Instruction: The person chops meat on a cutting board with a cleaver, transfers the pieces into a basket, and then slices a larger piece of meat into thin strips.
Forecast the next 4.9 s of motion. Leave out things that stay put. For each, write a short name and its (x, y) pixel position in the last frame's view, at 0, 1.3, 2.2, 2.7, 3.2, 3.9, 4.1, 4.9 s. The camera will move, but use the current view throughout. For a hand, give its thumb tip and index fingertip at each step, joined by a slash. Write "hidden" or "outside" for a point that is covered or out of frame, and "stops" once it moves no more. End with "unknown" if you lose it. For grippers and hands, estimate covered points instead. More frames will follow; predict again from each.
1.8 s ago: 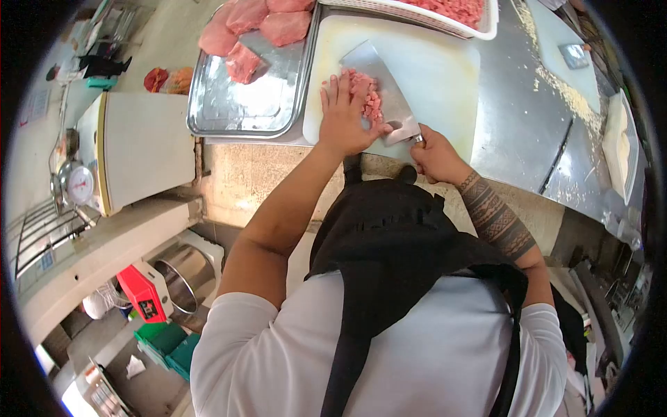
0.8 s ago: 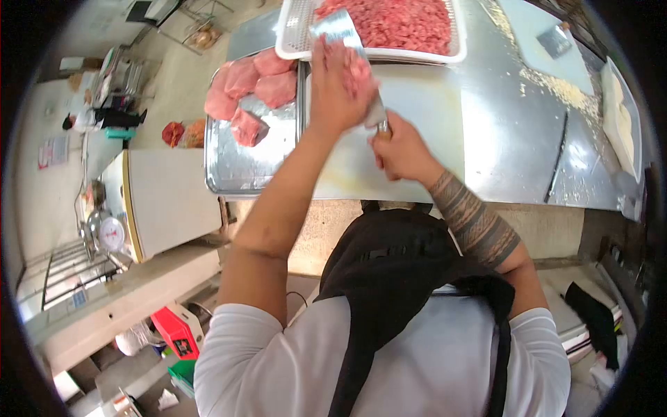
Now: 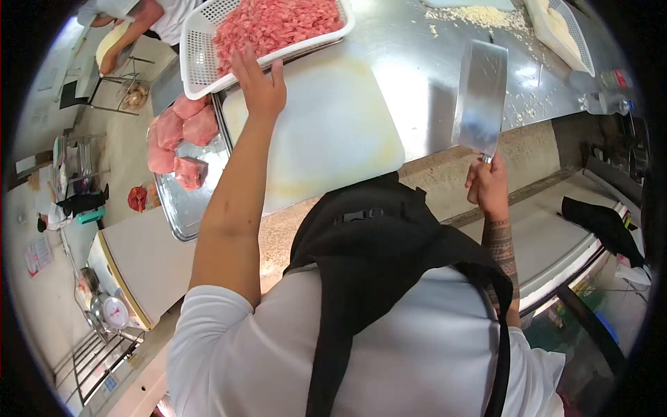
steel cleaver: (482, 98) (281, 138) (314, 123) (310, 129) (278, 124) (275, 128) (273, 128) (286, 139)
piece of raw pork: (190, 172) (190, 170) (304, 142) stops
left hand: (283, 62)/(249, 44) (200, 172)/(176, 159) (321, 155)/(284, 119) (293, 156)/(282, 131) (294, 157)/(281, 131) (293, 154)/(281, 136) (292, 154)/(279, 139) (288, 151)/(277, 141)
right hand: (475, 162)/(474, 155) (324, 180)/(329, 166) (361, 165)/(363, 152) (379, 169)/(377, 156) (339, 152)/(335, 141) (334, 158)/(331, 146) (338, 158)/(334, 146) (358, 173)/(352, 158)

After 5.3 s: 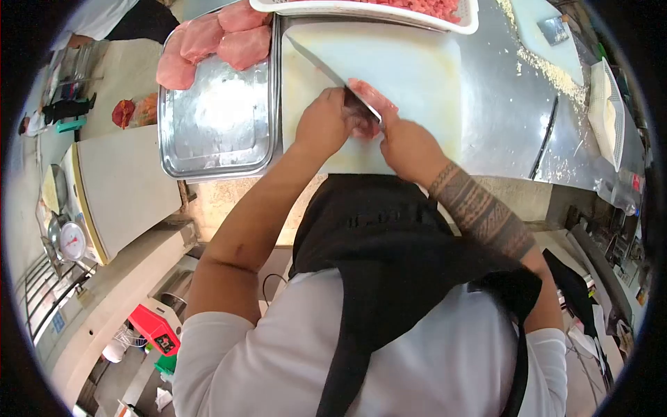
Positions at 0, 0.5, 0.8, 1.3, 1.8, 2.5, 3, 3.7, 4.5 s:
steel cleaver: (338, 80) (370, 113) (346, 92) (342, 91) (368, 80) (372, 105) (356, 120) (470, 105) (426, 88)
left hand: (354, 118)/(343, 98) (344, 114)/(342, 100) (341, 109)/(340, 98) (340, 109)/(338, 100) (350, 120)/(341, 94) (338, 114)/(334, 102) (352, 104)/(348, 100) (348, 123)/(357, 103) (343, 128)/(347, 114)
right hand: (390, 143)/(390, 126) (426, 180)/(427, 166) (401, 156)/(404, 142) (391, 155)/(394, 144) (419, 166)/(423, 154) (425, 174)/(430, 164) (392, 151)/(393, 142) (469, 187)/(475, 180) (437, 163)/(448, 156)

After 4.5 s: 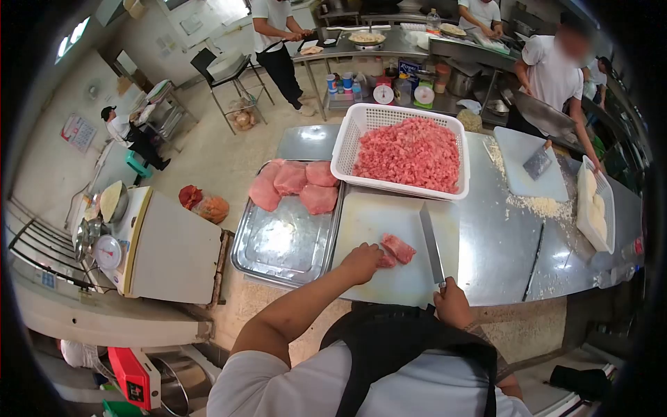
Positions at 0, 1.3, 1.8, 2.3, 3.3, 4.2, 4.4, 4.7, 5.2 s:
steel cleaver: (431, 243) (399, 260) (374, 236) (393, 260) (393, 232) (413, 246) (411, 243) (404, 243) (378, 275)
left hand: (374, 270)/(379, 261) (376, 262)/(374, 250) (376, 261)/(373, 250) (373, 262)/(369, 250) (371, 255)/(370, 226) (356, 265)/(368, 262) (376, 261)/(382, 252) (375, 270)/(380, 265) (377, 265)/(378, 253)
right hand: (437, 294)/(445, 289) (425, 294)/(430, 288) (399, 270)/(400, 262) (424, 291)/(425, 283) (416, 272)/(421, 266) (430, 286)/(436, 283) (431, 284)/(436, 281) (425, 283)/(429, 277) (400, 293)/(398, 287)

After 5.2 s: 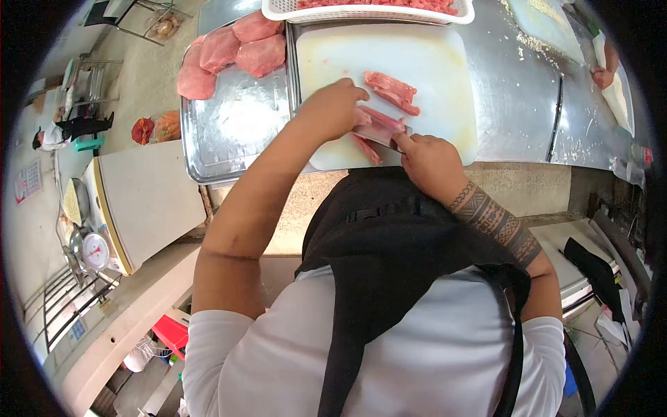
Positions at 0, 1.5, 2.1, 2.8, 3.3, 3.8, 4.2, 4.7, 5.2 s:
steel cleaver: (370, 131) (426, 94) (440, 90) (439, 81) (440, 81) (387, 100) (361, 104) (461, 96) (436, 86)
piece of raw pork: (392, 91) (392, 91) (392, 91) (392, 91) (392, 91) (392, 91) (392, 91) (392, 91) (421, 88)
bunch of raw pork strips: (373, 130) (369, 127) (390, 139) (342, 125) (364, 115) (358, 109) (356, 110) (342, 115) (329, 119)
left hand: (365, 117)/(362, 100) (355, 135)/(355, 100) (386, 151)/(397, 121) (396, 115)/(397, 106) (363, 125)/(351, 100) (369, 122)/(338, 94) (366, 120)/(337, 91) (382, 103)/(370, 62) (414, 106)/(403, 78)
right hand: (407, 153)/(403, 144) (461, 154)/(460, 141) (459, 147)/(462, 136) (459, 138)/(460, 126) (459, 139)/(460, 128) (431, 150)/(430, 137) (409, 156)/(409, 145) (475, 151)/(476, 140) (451, 147)/(456, 134)

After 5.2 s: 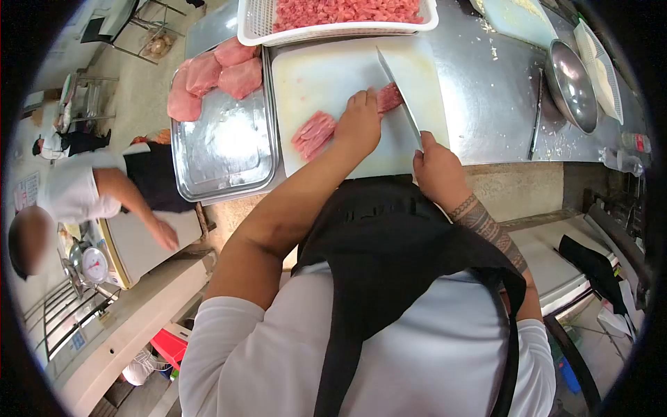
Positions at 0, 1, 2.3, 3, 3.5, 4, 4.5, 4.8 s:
steel cleaver: (400, 96) (374, 93) (343, 84) (354, 86) (332, 70) (426, 100) (423, 95) (361, 93)
piece of raw pork: (387, 99) (358, 97) (351, 95) (346, 95) (347, 97) (368, 98) (312, 114) (305, 118)
left hand: (382, 117)/(370, 91) (351, 95)/(336, 77) (347, 98)/(335, 85) (343, 98)/(333, 87) (344, 98)/(328, 85) (354, 105)/(365, 85) (310, 135)/(303, 115) (315, 138)/(288, 112)
right hand: (419, 153)/(423, 140) (414, 144)/(419, 136) (396, 126)/(395, 113) (412, 131)/(410, 117) (388, 122)/(388, 108) (436, 167)/(443, 157) (435, 160)/(441, 150) (398, 149)/(404, 138)

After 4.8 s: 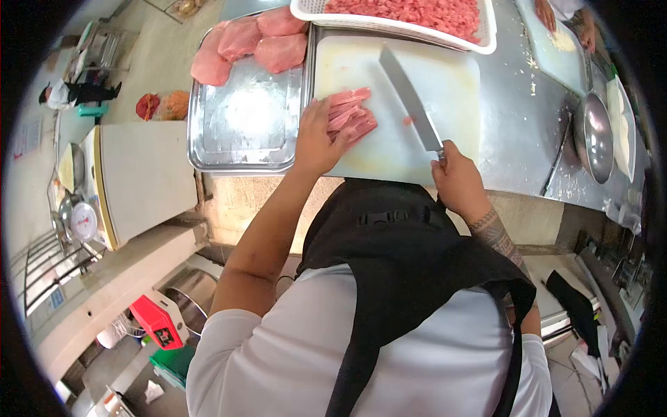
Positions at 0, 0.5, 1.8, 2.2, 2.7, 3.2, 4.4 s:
steel cleaver: (411, 98) (378, 102) (410, 101) (392, 103) (404, 106) (410, 105) (378, 80)
piece of raw pork: (349, 109) (349, 116) (367, 114) (371, 110) (381, 110) (382, 111) (386, 108)
bunch of raw pork strips: (355, 124) (346, 137) (380, 140) (386, 137) (408, 131) (408, 136) hidden
left hand: (353, 131)/(330, 98) (358, 126)/(327, 86) (346, 117)/(320, 102) (361, 107)/(332, 92) (388, 125)/(369, 88) (390, 130)/(370, 86) (382, 106)/(375, 92)
right hand: (435, 163)/(442, 153) (415, 162)/(419, 148) (441, 160)/(447, 150) (434, 163)/(438, 153) (441, 165)/(446, 155) (442, 164)/(448, 155) (411, 133)/(419, 128)

